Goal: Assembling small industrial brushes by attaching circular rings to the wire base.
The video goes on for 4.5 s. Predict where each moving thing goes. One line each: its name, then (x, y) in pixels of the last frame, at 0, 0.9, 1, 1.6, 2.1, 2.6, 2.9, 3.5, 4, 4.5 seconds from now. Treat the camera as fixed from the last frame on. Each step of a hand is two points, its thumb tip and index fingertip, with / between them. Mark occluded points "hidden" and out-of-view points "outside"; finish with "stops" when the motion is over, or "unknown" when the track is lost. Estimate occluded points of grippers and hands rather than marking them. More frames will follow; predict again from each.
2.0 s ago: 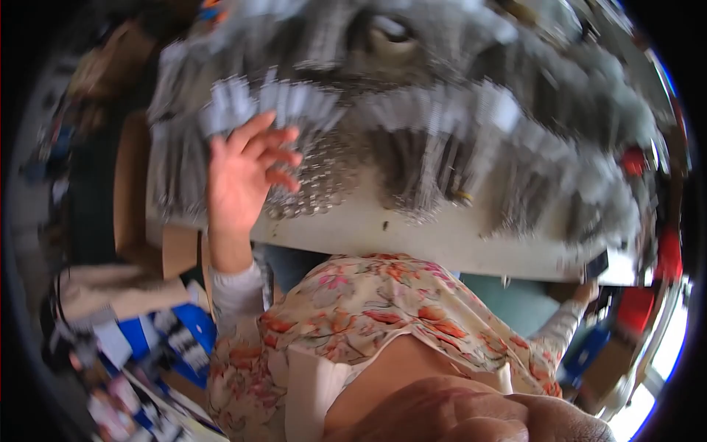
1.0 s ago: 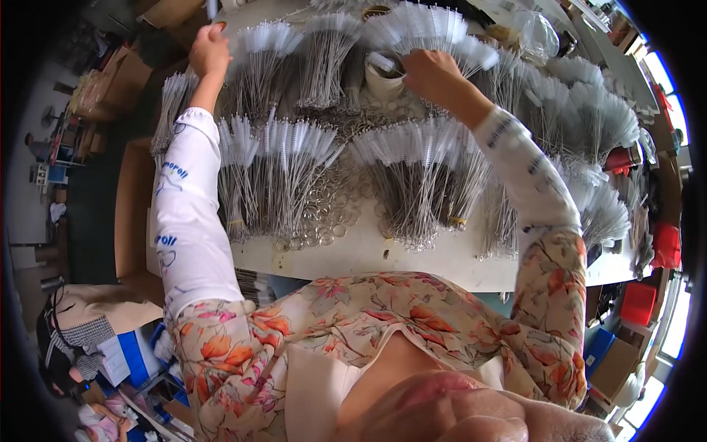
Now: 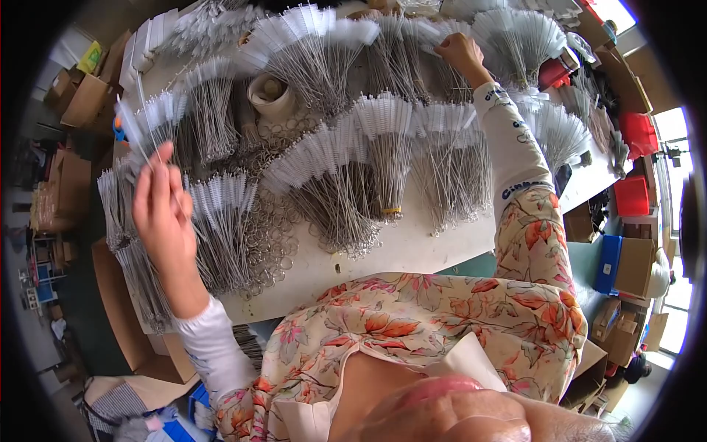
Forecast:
bunch of white-bristled wire brushes: (144, 141) (176, 263) (179, 260) (182, 266) (236, 163) (309, 178) (353, 244) (447, 243) (354, 227) (349, 254)
metal split ring: hidden hidden hidden hidden hidden hidden hidden hidden (286, 219) (292, 256)
left hand: (157, 166)/(167, 146) (187, 279)/(197, 259) (190, 278)/(201, 259) (192, 285)/(204, 272) (241, 205)/(233, 193) (244, 278)/(165, 258) (299, 313)/(275, 284) (294, 216)/(289, 212) (260, 243)/(271, 238) (271, 266)/(273, 260)
right hand: (438, 47)/(443, 43) (463, 22)/(461, 24) (429, 23)/(424, 23) (412, 3)/(417, 3) (243, 204)/(226, 195) (271, 229)/(264, 234) (295, 290)/(297, 292) (381, 260)/(381, 258) (304, 256)/(301, 251) (292, 291)/(290, 287)

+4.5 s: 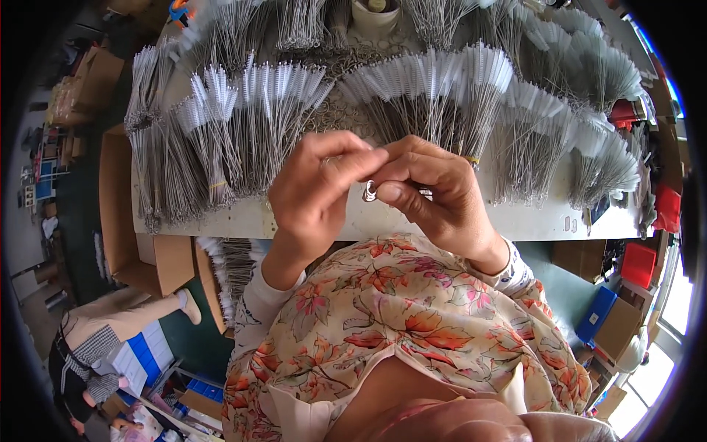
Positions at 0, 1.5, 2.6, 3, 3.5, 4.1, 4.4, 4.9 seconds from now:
bunch of white-bristled wire brushes: (414, 190) (374, 163) (406, 211) stops
metal split ring: (359, 168) (358, 156) (332, 202) stops
bunch of thin wire brushes: hidden hidden (453, 110) (558, 124) (540, 114) (591, 155) (591, 156) (613, 152)
left hand: (358, 158)/(374, 147) (348, 173)/(347, 140) (212, 99)/(218, 99) (162, 164)/(160, 166) (159, 162)/(155, 165) (142, 188)/(146, 183) (139, 196)/(141, 188) (232, 162)/(257, 158)
right hand: (379, 195)/(378, 189) (377, 163)/(366, 162) (439, 113)/(448, 111) (572, 105)/(566, 97) (528, 121)/(533, 123) (590, 157)/(591, 154) (586, 159)/(588, 157) (607, 151)/(608, 150)

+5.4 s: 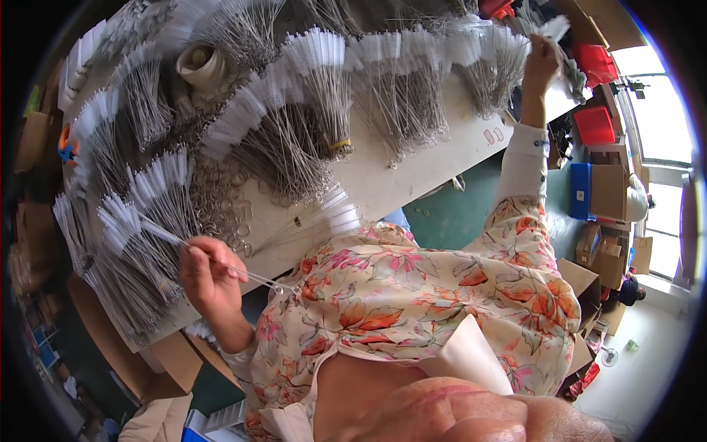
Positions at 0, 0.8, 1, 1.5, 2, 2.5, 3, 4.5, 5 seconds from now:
bunch of white-bristled wire brushes: (312, 221) (312, 221) (312, 221) (303, 224) (297, 226) (274, 241) (250, 233) (200, 288) (225, 337)
metal split ring: (246, 251) hidden hidden hidden (249, 256) (219, 268) (206, 280) (172, 333) hidden
bunch of thin wire brushes: (547, 39) (261, 222) (217, 201) (283, 248) (346, 211) (282, 247) (230, 258) (194, 322) (220, 348)
left hand: (191, 251)/(212, 246) (260, 203)/(241, 195) (212, 263)/(108, 235) (275, 266)/(254, 259) (255, 249)/(249, 253) (223, 270)/(224, 258) (216, 269)/(196, 256) (156, 323)/(170, 305) (203, 320)/(206, 321)
right hand: (533, 35)/(531, 37) (233, 138)/(217, 147) (230, 186)/(227, 198) (269, 249)/(279, 254) (312, 231)/(306, 229) (260, 266)/(260, 265) (226, 258)/(227, 263) (203, 304)/(192, 302) (245, 272)/(241, 272)

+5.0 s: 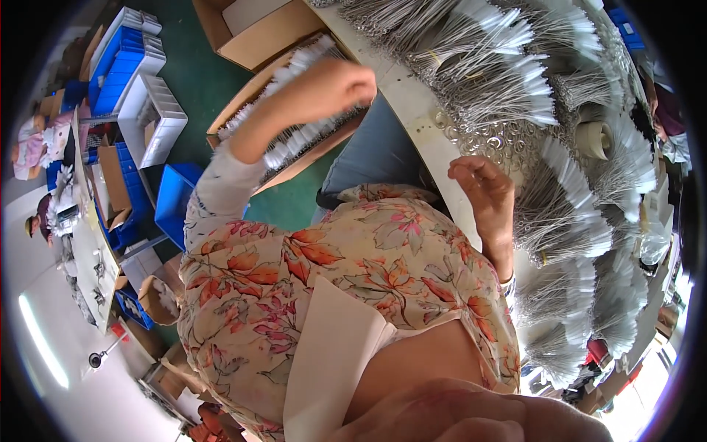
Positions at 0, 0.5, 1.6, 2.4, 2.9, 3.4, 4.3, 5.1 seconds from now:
bunch of white-bristled wire brushes: hidden hidden outside (573, 24) (595, 53) (584, 62) (512, 207) (473, 255)
left hand: (371, 93)/(365, 95) (360, 95)/(355, 86) outside (561, 28)/(551, 24) (584, 36)/(577, 34) (576, 64)/(563, 77) (576, 211)/(588, 212) (482, 248)/(497, 242)
right hand: (458, 172)/(456, 166) (450, 179)/(447, 173) (635, 180)/(634, 180) (622, 284)/(621, 284) (634, 288)/(633, 290) (619, 210)/(620, 218) (607, 233)/(604, 210) (493, 245)/(478, 248)

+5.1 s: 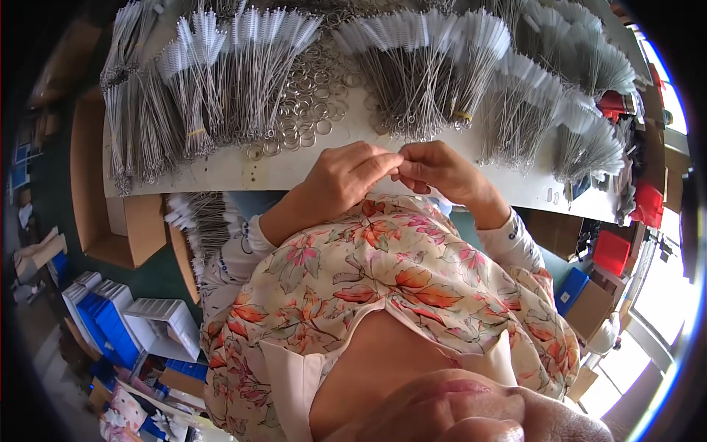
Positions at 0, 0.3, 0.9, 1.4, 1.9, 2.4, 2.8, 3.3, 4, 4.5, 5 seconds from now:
bunch of white-bristled wire brushes: (414, 177) (487, 165) (408, 122) (416, 129) (416, 122) (350, 100) (337, 120) (392, 161) stops
metal split ring: hidden hidden (349, 73) (346, 99) (336, 111) (334, 91) (319, 105) (316, 159) stops
bunch of thin wire brushes: hidden hidden hidden hidden hidden hidden hidden hidden (540, 62) (538, 98) (596, 133)
left hand: (394, 179)/(397, 161) (317, 85)/(318, 73) (342, 65)/(356, 69) (341, 93)/(344, 73) (336, 116)/(338, 79) (330, 103)/(336, 63) (314, 100)/(320, 68) (245, 64)/(234, 68) (151, 61)/(156, 56) (138, 119)/(140, 125) (105, 103)/(107, 99)
right hand: (400, 165)/(396, 179) (427, 162)/(430, 161) (381, 103)/(379, 93) (367, 124)/(369, 115) (356, 144)/(359, 129) (358, 86)/(347, 91) (345, 118)/(339, 117) (357, 129)/(358, 127) (543, 59)/(527, 51) (528, 98)/(533, 100) (603, 130)/(600, 124)

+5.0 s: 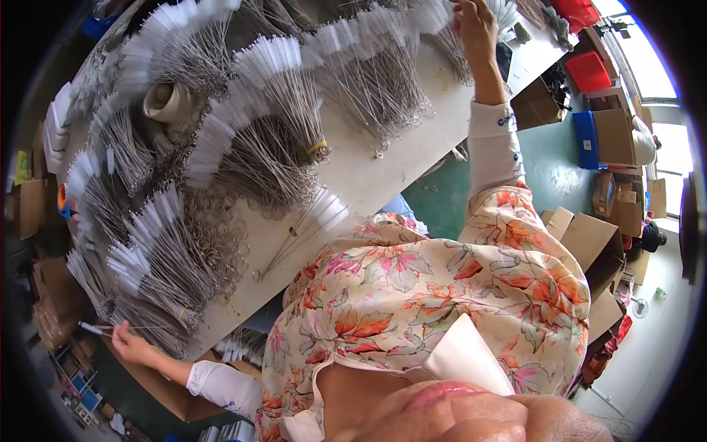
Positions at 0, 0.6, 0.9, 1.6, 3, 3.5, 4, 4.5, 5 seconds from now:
bunch of white-bristled wire brushes: (303, 232) (303, 232) (303, 232) (303, 232) (303, 232) (303, 232) (296, 236) (289, 241) (247, 276)
metal split ring: (257, 275) (257, 275) (257, 275) hidden hidden hidden hidden (250, 268) (225, 281)
bunch of thin wire brushes: (458, 11) (470, 2) (474, 5) (469, 12) (221, 265) (252, 217) (312, 242) (312, 234) (272, 260)
left hand: (117, 328)/(116, 324) (126, 299)/(132, 281) (156, 304)/(173, 292) (225, 238)/(249, 238) (222, 193)/(209, 188) (277, 263)/(157, 202) (289, 261)/(271, 259) (249, 269)/(248, 270) (225, 283)/(222, 274)
right hand: (460, 1)/outside (464, 2)/(467, 0) (468, 4)/(476, 4) (464, 12)/(471, 12) (253, 153)/(236, 150) (247, 216)/(247, 219) (312, 233)/(314, 232) (284, 262)/(282, 259) (259, 272)/(263, 271)

